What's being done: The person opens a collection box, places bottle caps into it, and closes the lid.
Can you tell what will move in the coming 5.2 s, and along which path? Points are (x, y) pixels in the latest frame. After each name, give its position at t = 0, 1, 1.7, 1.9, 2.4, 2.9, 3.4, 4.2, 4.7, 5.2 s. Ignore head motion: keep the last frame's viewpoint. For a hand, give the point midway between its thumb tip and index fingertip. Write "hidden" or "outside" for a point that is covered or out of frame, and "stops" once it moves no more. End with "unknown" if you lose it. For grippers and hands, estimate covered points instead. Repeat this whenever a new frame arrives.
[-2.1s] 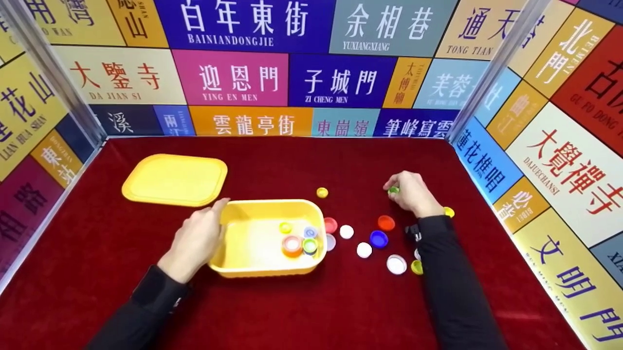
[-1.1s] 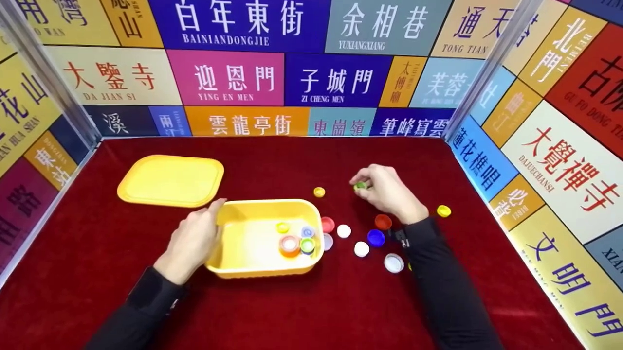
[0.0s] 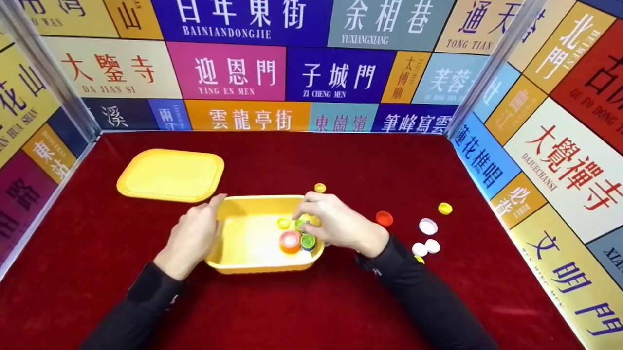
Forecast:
small yellow bottle cap: (320, 188) (320, 188) (320, 188) (320, 187) (321, 188) (316, 180) (301, 204) (291, 220) stops
right hand: (304, 221) (322, 185) (319, 184) (319, 188) (323, 186) (315, 181) (301, 205) (301, 217) (314, 207) (336, 204)

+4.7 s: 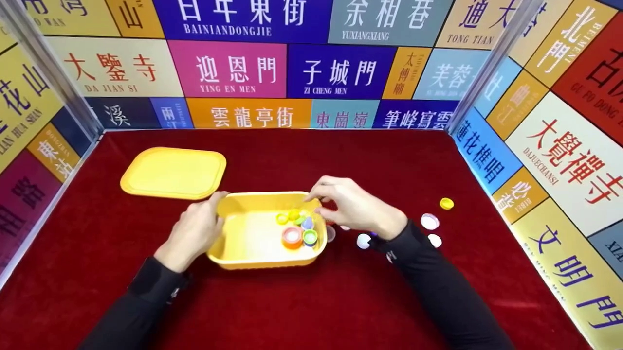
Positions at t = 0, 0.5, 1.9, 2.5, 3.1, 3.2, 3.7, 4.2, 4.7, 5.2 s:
pinkish-red bottle cap: (330, 217) (330, 217) (333, 207) (305, 216) (271, 245) stops
right hand: (316, 203) (338, 200) (334, 203) (306, 214) (277, 233) (279, 231) (295, 221) (338, 199) (403, 183) (442, 197)

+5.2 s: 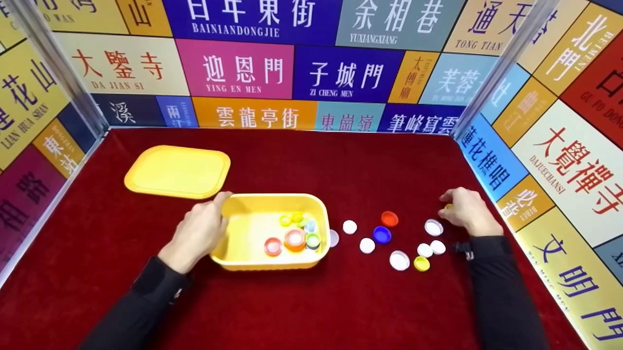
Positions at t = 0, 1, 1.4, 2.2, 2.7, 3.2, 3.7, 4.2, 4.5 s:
yellow bottle cap: (449, 207) (390, 186) (321, 192) (251, 225) stops
right hand: (447, 203) (388, 183) (320, 191) (254, 219) (265, 213) (291, 201) (334, 194) (391, 188) (419, 196)

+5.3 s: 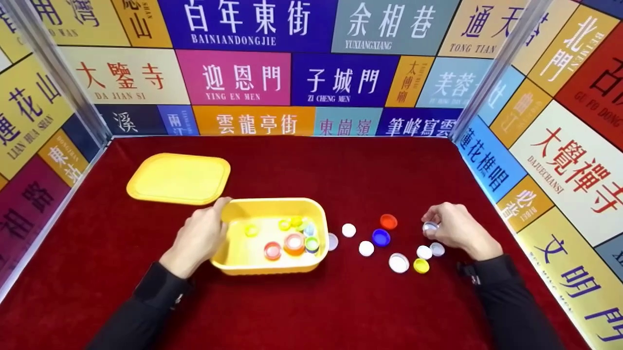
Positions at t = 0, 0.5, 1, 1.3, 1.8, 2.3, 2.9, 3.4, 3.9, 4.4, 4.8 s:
white bottle cap: (430, 228) (426, 222) (393, 207) (353, 201) (279, 213) (252, 243) stops
right hand: (430, 223) (425, 214) (393, 200) (352, 194) (280, 213) (250, 233) (259, 230) (274, 218) (331, 198) (385, 207) (391, 220)

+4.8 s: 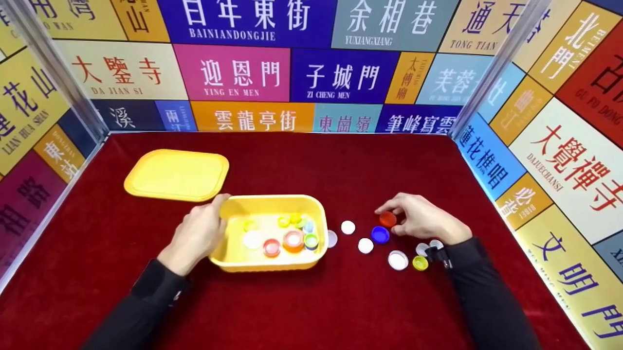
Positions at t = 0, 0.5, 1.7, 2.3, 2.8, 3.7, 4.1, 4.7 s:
red bottle cap: (387, 219) (388, 219) (307, 201) (267, 220) (267, 229) stops
right hand: (390, 217) (389, 216) (307, 201) (271, 220) (272, 219) (295, 204) (324, 197) (346, 223)

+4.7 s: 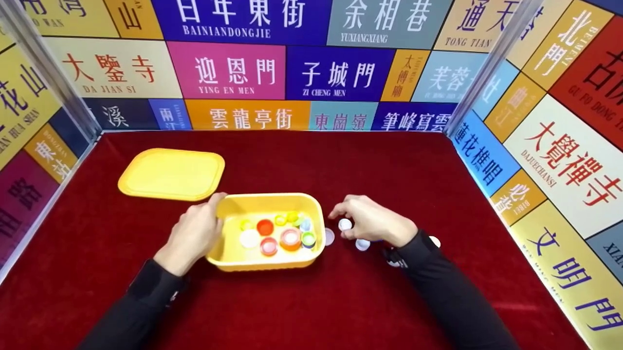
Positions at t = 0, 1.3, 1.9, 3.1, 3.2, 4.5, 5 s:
small white bottle cap: (345, 225) (315, 208) (275, 248) (275, 256) stops
translucent bottle cap: (329, 236) (329, 236) (329, 236) (329, 236) (329, 236) (331, 233) (337, 226)
right hand: (343, 221) (315, 209) (279, 246) (309, 218) (314, 215) (332, 235) (338, 223)

